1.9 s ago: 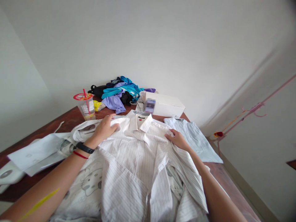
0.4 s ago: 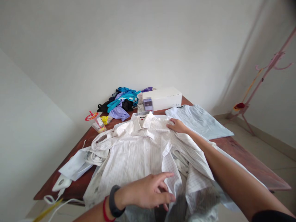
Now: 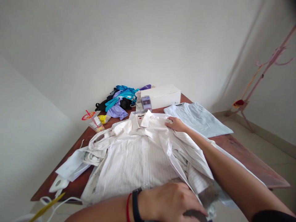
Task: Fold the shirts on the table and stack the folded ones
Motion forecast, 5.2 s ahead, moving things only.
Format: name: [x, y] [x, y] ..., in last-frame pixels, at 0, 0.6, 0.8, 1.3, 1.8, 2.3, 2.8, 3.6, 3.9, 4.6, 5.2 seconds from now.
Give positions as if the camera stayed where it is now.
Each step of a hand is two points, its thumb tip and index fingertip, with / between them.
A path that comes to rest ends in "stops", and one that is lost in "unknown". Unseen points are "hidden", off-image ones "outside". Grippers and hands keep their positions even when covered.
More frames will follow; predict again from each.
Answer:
white striped shirt: [145, 162] [146, 154] [146, 151] [146, 153] [149, 164] [151, 166] [151, 166] [151, 166] [150, 162] [148, 161] [147, 161]
left hand: outside/[209, 219] [195, 196]/[182, 189] [174, 168]/[165, 166] [187, 170]/[187, 158] [170, 153]/[172, 151] [164, 149]/[165, 152] [164, 149]/[166, 152] [164, 149]/[166, 152] [159, 140]/[162, 140] [142, 130]/[140, 128] [140, 126]/[140, 127]
right hand: [166, 123]/[166, 122] [166, 123]/[166, 123] [166, 123]/[167, 123] [171, 113]/[171, 113] [170, 117]/[170, 119] [166, 121]/[168, 123] stops

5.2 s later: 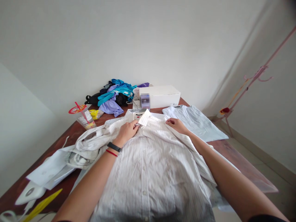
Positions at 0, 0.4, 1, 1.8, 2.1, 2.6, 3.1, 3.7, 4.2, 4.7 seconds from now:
white striped shirt: [144, 164] [143, 164] [138, 169] [153, 192] [154, 191] [150, 189] [144, 186] [137, 185] stops
left hand: [138, 126]/[137, 126] [138, 127]/[137, 117] [138, 127]/[135, 118] [134, 127]/[135, 123] [134, 128]/[135, 128] [134, 128]/[135, 129] [134, 128]/[135, 129] [136, 128]/[139, 128] [140, 131]/[143, 131] [141, 133]/[142, 136]

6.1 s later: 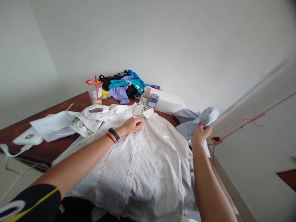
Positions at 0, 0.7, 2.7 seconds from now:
light blue shirt: [193, 125] [150, 130] [156, 149]
left hand: [142, 125]/[142, 127] [143, 126]/[142, 126] [148, 125]/[148, 131]
right hand: [203, 123]/[200, 126] [145, 150]/[140, 141] unknown

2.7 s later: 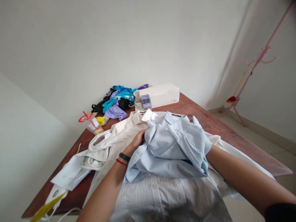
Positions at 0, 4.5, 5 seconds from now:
light blue shirt: [169, 148] [135, 171] [138, 168]

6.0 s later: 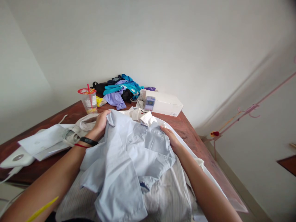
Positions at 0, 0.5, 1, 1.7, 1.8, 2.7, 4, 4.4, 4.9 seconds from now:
light blue shirt: [129, 157] [129, 158] [129, 162] [128, 165] [128, 164] [128, 168] stops
left hand: [111, 111]/[110, 114] [113, 110]/[113, 114] [123, 122]/[128, 121] [125, 128]/[131, 119] [127, 130]/[136, 123] [139, 148]/[140, 145] [135, 141]/[138, 144] stops
right hand: [160, 126]/[156, 129] [160, 126]/[156, 130] [161, 133]/[153, 131] [154, 144]/[159, 144] [152, 146]/[157, 145] [147, 154]/[145, 143] stops

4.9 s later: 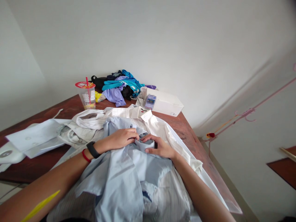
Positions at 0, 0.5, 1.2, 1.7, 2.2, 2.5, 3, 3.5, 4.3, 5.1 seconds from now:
light blue shirt: [127, 168] [127, 166] [128, 156] [126, 157] [115, 172] [119, 167] [121, 155] [115, 160] [114, 160] [119, 153]
left hand: [135, 139]/[138, 143] [134, 136]/[139, 126] [119, 114]/[118, 113] [98, 104]/[89, 96] [100, 122]/[102, 121] [111, 148]/[113, 137] [112, 107]/[112, 104] [112, 120]/[110, 116] unknown
right hand: [146, 152]/[143, 143] [148, 142]/[147, 138] [165, 127]/[165, 124] [156, 138]/[151, 130] [157, 141]/[151, 134] [160, 134]/[159, 136] [163, 131]/[157, 122] [151, 140]/[149, 131] [153, 143]/[145, 138] [157, 138]/[150, 132]

